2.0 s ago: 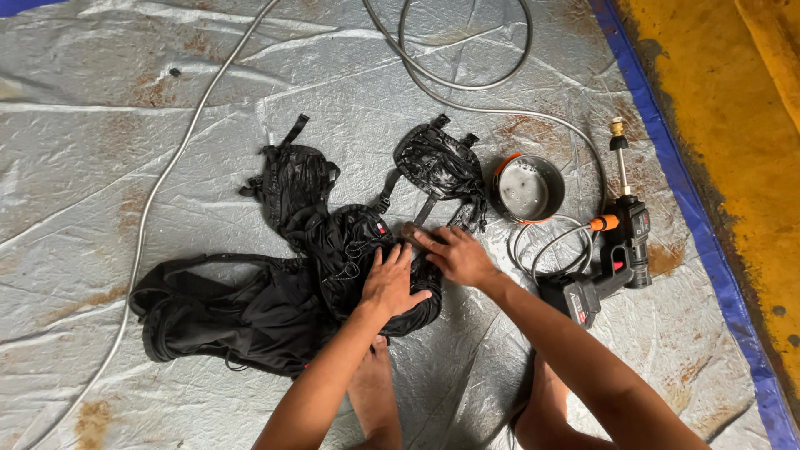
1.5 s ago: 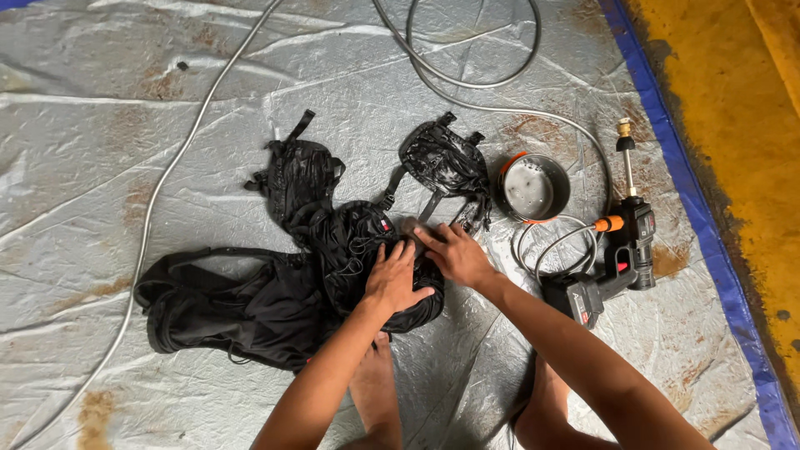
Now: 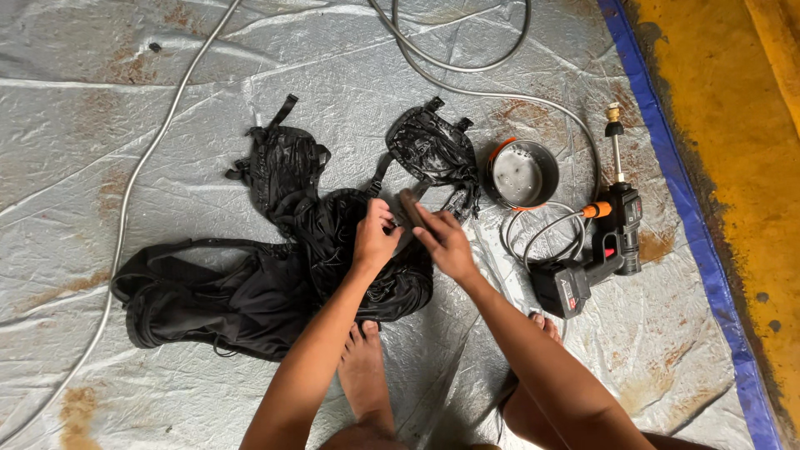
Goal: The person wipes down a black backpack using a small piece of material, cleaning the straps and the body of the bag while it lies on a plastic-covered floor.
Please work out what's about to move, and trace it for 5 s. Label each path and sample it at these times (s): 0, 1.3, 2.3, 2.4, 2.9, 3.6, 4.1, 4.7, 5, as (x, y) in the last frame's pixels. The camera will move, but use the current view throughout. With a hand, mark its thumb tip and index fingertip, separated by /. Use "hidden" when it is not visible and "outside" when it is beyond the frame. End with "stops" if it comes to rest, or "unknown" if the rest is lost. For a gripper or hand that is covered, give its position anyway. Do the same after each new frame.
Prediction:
black backpack: (306, 256) (304, 255) (325, 248) (321, 239) (308, 257) (321, 323) (330, 326) (330, 316) (338, 334)
small wooden scrub brush: (410, 210) (403, 215) (437, 196) (432, 187) (412, 171) (466, 257) (547, 287) (549, 328) (556, 323)
left hand: (403, 230)/(387, 211) (397, 235)/(383, 208) (421, 207)/(413, 211) (415, 205)/(414, 205) (404, 211)/(403, 190) (427, 281)/(425, 261) (490, 283)/(481, 239) (501, 316)/(495, 274) (520, 340)/(517, 277)
right hand: (416, 231)/(418, 206) (406, 231)/(410, 211) (437, 214)/(443, 202) (433, 205)/(437, 195) (418, 195)/(422, 170) (485, 292)/(468, 240) (546, 317)/(543, 248) (558, 356)/(532, 304) (540, 388)/(527, 289)

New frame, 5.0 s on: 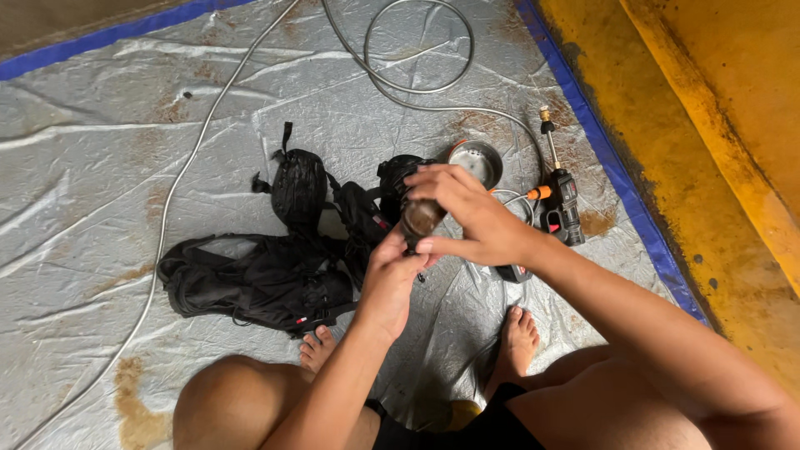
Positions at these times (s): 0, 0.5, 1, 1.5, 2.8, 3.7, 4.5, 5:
small wooden scrub brush: (422, 215) (440, 208) (431, 256) (454, 192) (458, 211) (464, 192) (438, 200) (437, 200)
left hand: (431, 253)/(429, 214) (426, 261)/(430, 225) (416, 258)/(431, 234) (415, 249)/(431, 241) (419, 261)/(421, 227) (414, 233)/(418, 212) (417, 246)/(408, 225) (411, 243)/(404, 232)
right hand: (415, 251)/(407, 199) (432, 240)/(429, 191) (424, 295)/(408, 241) (438, 214)/(437, 175) (407, 235)/(415, 236) (429, 210)/(438, 207) (419, 230)/(426, 214) (417, 232)/(422, 218)

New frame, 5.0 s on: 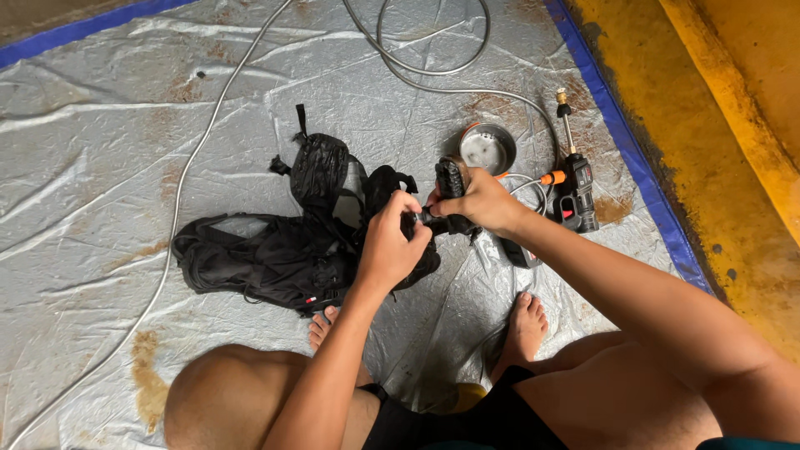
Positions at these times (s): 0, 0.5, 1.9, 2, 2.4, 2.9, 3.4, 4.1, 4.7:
small wooden scrub brush: (450, 179) (440, 181) (461, 254) (461, 254) (461, 254) (461, 254) hidden hidden hidden
left hand: (422, 223)/(416, 212) (422, 214)/(415, 205) (411, 228)/(411, 217) (412, 229)/(412, 216) (416, 236)/(414, 220) (420, 238)/(418, 223) (409, 234)/(410, 226) (409, 240)/(412, 220) (421, 228)/(413, 214)
right hand: (429, 213)/(434, 198) (421, 207)/(422, 197) (422, 228)/(420, 216) (423, 230)/(423, 218) (425, 234)/(426, 224) (428, 230)/(424, 222) (422, 244)/(418, 224) (430, 229)/(432, 224) (428, 224)/(428, 215)

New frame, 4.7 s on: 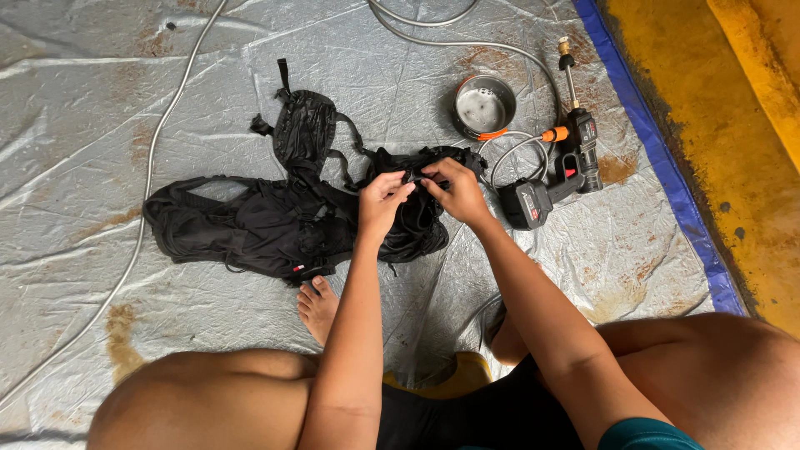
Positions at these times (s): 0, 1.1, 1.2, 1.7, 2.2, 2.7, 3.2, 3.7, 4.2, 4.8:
right hand: (423, 182)/(422, 171) (421, 190)/(424, 187) (425, 193)/(428, 189) (416, 199)/(419, 183) (435, 194)/(432, 173) (423, 184)/(421, 179) (421, 185)/(424, 182) (419, 185)/(419, 174) (418, 189)/(417, 183) (424, 188)/(423, 180)

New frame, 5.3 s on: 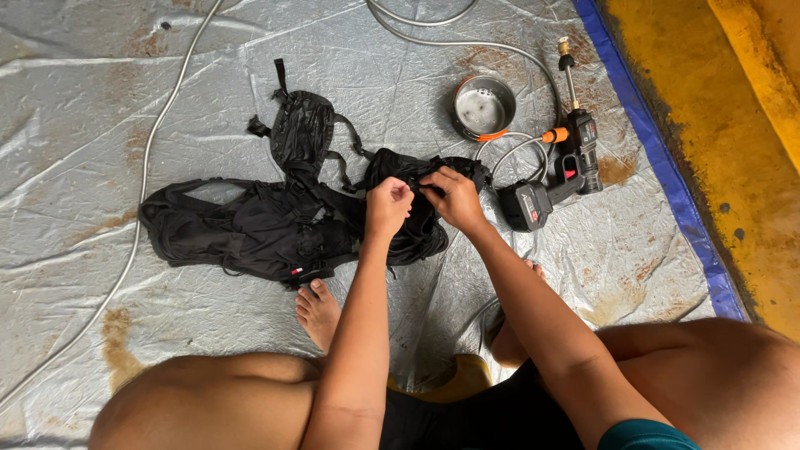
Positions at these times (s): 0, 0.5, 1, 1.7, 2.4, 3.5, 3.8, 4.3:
left hand: (410, 190)/(409, 188) (406, 188)/(399, 189) (409, 187)/(412, 190) (412, 186)/(412, 187) (407, 188)/(400, 190) (404, 188)/(397, 191) (419, 208)/(414, 171) (421, 199)/(422, 186)

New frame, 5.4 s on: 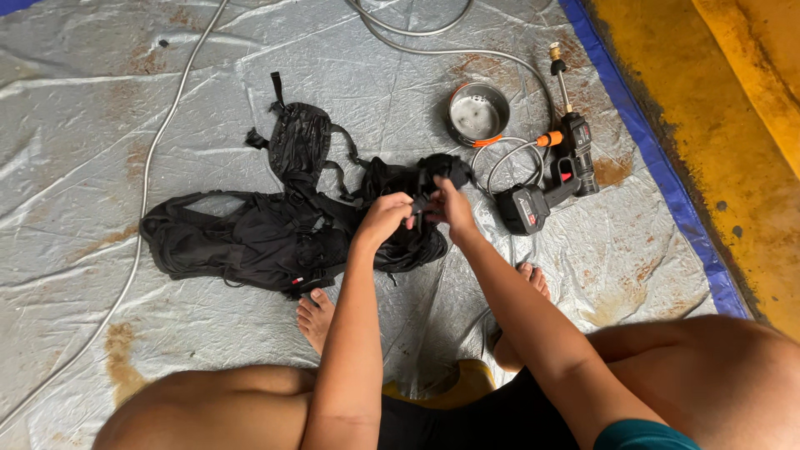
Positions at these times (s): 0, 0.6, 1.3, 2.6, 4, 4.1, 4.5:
small wooden scrub brush: hidden (452, 211) (474, 202) (469, 123) (428, 180) (424, 201) (429, 184)
left hand: (411, 213)/(417, 213) (412, 206)/(410, 204) (419, 207)/(416, 195) (420, 188)/(415, 165) (420, 214)/(413, 190) stops
right hand: (435, 176)/(430, 195) (443, 188)/(441, 192) (455, 211)/(467, 205) (464, 134)/(481, 124) (438, 200)/(428, 178) (427, 217)/(417, 196) (438, 204)/(429, 180)

